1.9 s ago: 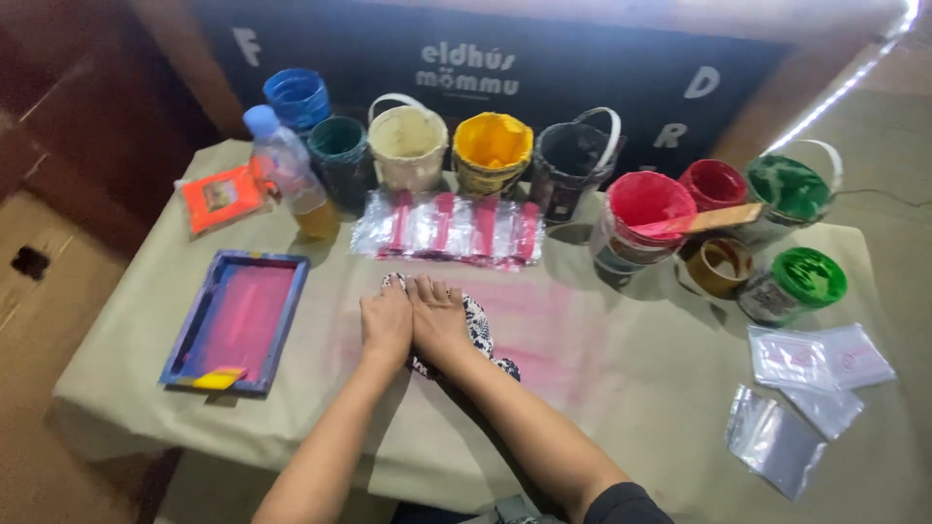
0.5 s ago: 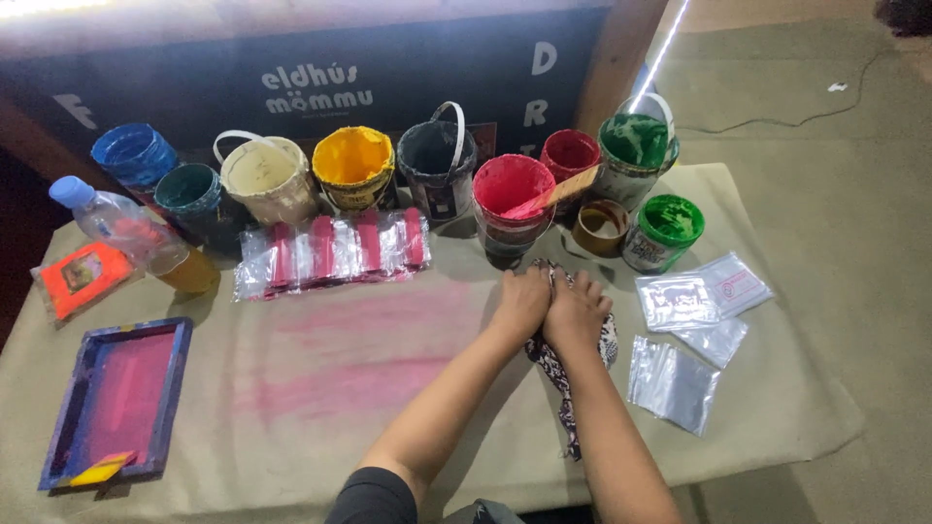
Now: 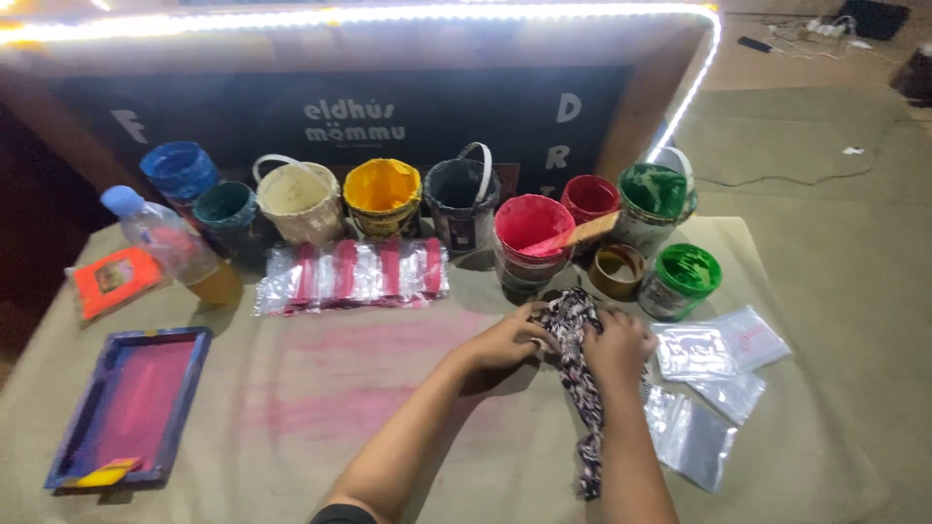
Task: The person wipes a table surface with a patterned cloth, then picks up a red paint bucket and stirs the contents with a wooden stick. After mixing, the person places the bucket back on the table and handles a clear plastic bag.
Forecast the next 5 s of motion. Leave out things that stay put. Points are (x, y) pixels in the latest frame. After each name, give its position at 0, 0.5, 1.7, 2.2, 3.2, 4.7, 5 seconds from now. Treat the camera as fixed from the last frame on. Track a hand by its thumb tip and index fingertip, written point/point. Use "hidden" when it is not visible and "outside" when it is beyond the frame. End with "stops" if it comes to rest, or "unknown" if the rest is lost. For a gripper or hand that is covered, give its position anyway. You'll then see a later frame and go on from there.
white bucket of red paint: (533, 245) (531, 243) (457, 305) (438, 304) (453, 326) (440, 321) (434, 325)
wooden stirring stick: (578, 234) (578, 234) (508, 297) (470, 302) (497, 340) (473, 351) (455, 357)
left hand: (539, 346)/(561, 347) (515, 301)/(481, 251) (454, 345)/(420, 276) (423, 343)/(394, 277) (418, 338)/(404, 290) (424, 339)/(390, 280) (423, 340)/(389, 281)
right hand: (589, 327)/(599, 314) (563, 300)/(595, 260) (500, 320)/(498, 329) (494, 320)/(494, 305) (501, 340)/(489, 333) (518, 361)/(499, 356) (483, 371)/(468, 367)

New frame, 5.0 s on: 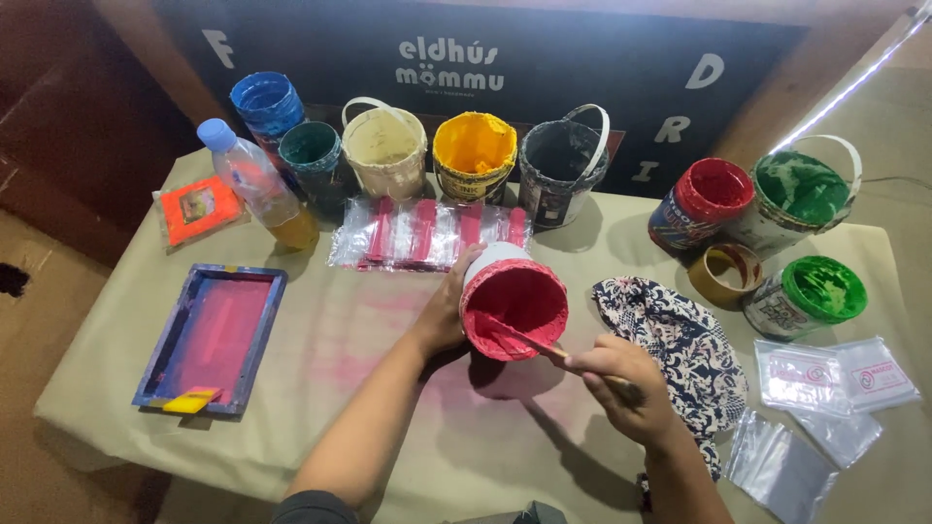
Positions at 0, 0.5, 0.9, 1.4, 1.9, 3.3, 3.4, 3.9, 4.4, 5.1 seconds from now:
white bucket of red paint: (513, 303) (516, 299) (515, 299) (519, 305) (521, 298) (524, 307) (525, 308) stops
wooden stirring stick: (559, 357) (573, 342) (590, 357) (552, 346) (607, 335) (554, 345) (568, 333) (598, 361) (541, 368) (580, 333)
left hand: (502, 318)/(478, 252) (500, 319)/(481, 250) (502, 321)/(477, 249) (505, 321)/(481, 254) (510, 322)/(495, 252) (508, 329)/(492, 256) (508, 328)/(493, 257) (508, 321)/(493, 258) (511, 326)/(488, 254) (510, 326)/(498, 258)
right hand: (586, 376)/(566, 367) (607, 353)/(591, 342) (650, 383)/(627, 370) (562, 363)/(549, 349) (649, 354)/(644, 335) (557, 362)/(547, 347) (571, 348)/(562, 335) (657, 413)/(636, 381) (542, 392)/(530, 371) (588, 370)/(581, 339)

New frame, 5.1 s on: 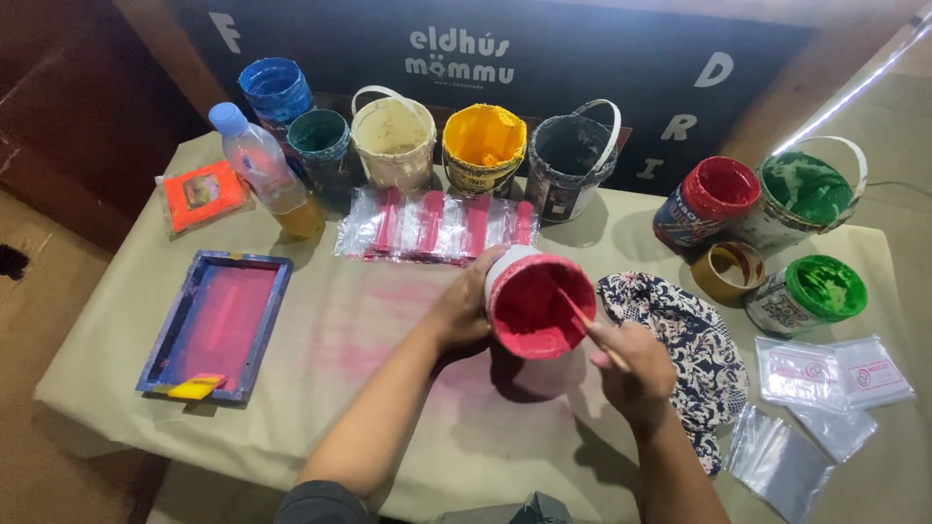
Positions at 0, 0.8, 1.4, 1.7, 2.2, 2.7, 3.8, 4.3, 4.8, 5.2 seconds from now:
white bucket of red paint: (539, 303) (537, 298) (538, 295) (532, 289) (533, 291) (533, 285) (537, 294) (541, 304) stops
wooden stirring stick: (590, 326) (601, 334) (606, 329) (562, 338) (546, 334) (533, 333) (550, 354) (580, 328) (570, 357) (589, 335)
left hand: (517, 319)/(507, 251) (514, 318)/(500, 251) (513, 318)/(501, 248) (514, 310)/(496, 241) (496, 311)/(492, 246) (507, 315)/(492, 244) stops
right hand: (598, 362)/(591, 332) (625, 363)/(621, 345) (602, 349)/(618, 329) (580, 372)/(562, 367) (567, 384)/(547, 372) (552, 367)/(527, 357) (583, 385)/(554, 374) (601, 352)/(589, 337) (588, 392)/(588, 373) (604, 361)/(598, 343)

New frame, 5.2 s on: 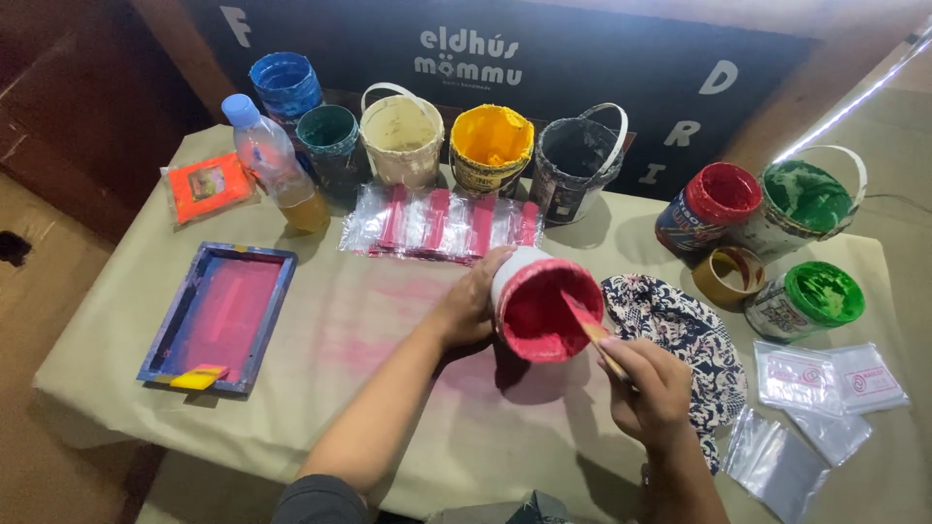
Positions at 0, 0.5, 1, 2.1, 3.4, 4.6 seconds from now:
wooden stirring stick: (594, 333) (608, 345) (556, 339) (535, 361) (576, 348) (617, 327)
right hand: (608, 360)/(603, 342) (640, 359)/(640, 349) (570, 372)/(564, 351) (553, 400)/(534, 387) (597, 381)/(597, 367) (647, 324)/(642, 316)

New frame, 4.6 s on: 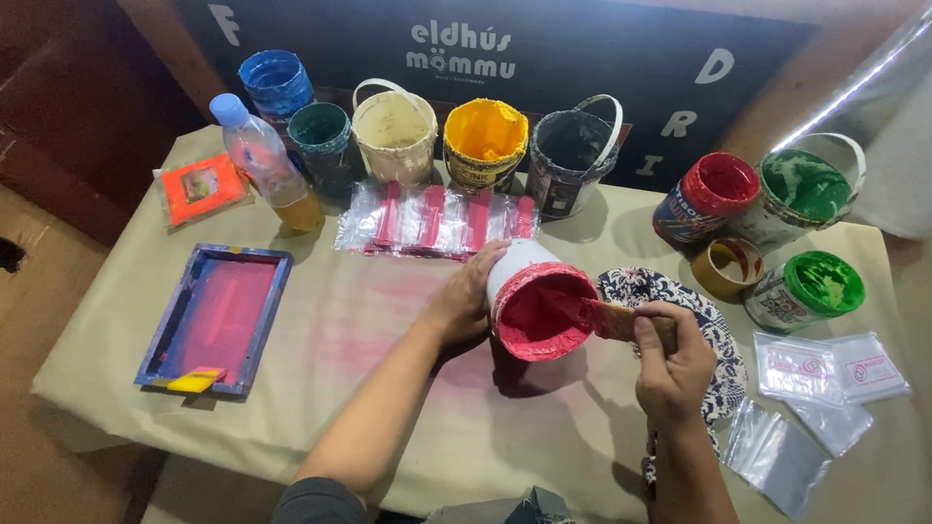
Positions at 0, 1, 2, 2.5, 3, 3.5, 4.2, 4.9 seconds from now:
wooden stirring stick: (615, 322) (609, 348) (622, 328) (622, 336) (599, 345) (619, 344) (608, 346) (588, 338)
left hand: (494, 310)/(507, 251) (503, 308)/(503, 246) (495, 307)/(503, 249) (500, 309)/(501, 250) (517, 308)/(498, 245) (508, 308)/(503, 247) (514, 309)/(502, 246) (505, 307)/(505, 246)
right hand: (645, 319)/(640, 310) (660, 390)/(653, 373) (658, 344)/(647, 345) (659, 326)/(645, 332) (642, 336)/(626, 342) (696, 358)/(687, 360) (683, 398)/(667, 381) (614, 369)/(602, 365)

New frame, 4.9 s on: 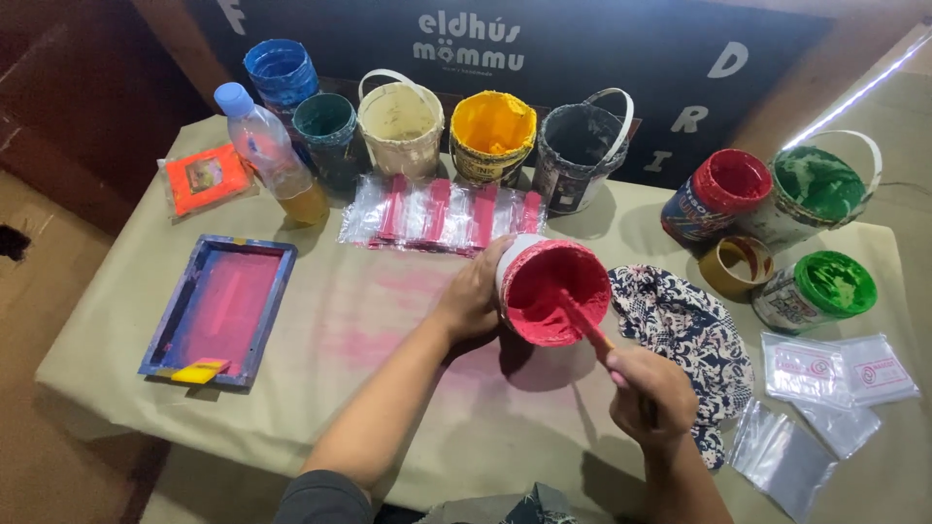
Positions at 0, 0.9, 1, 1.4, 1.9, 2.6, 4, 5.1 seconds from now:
wooden stirring stick: (596, 338) (619, 349) (602, 356) (574, 345) (595, 337) (614, 327) (672, 312) (576, 326)
right hand: (621, 369)/(609, 365) (656, 403)/(650, 388) (640, 412)/(633, 395) (595, 376)/(586, 371) (601, 358)/(586, 367) (675, 306)/(652, 316) (817, 328)/(795, 322) (566, 372)/(571, 361)

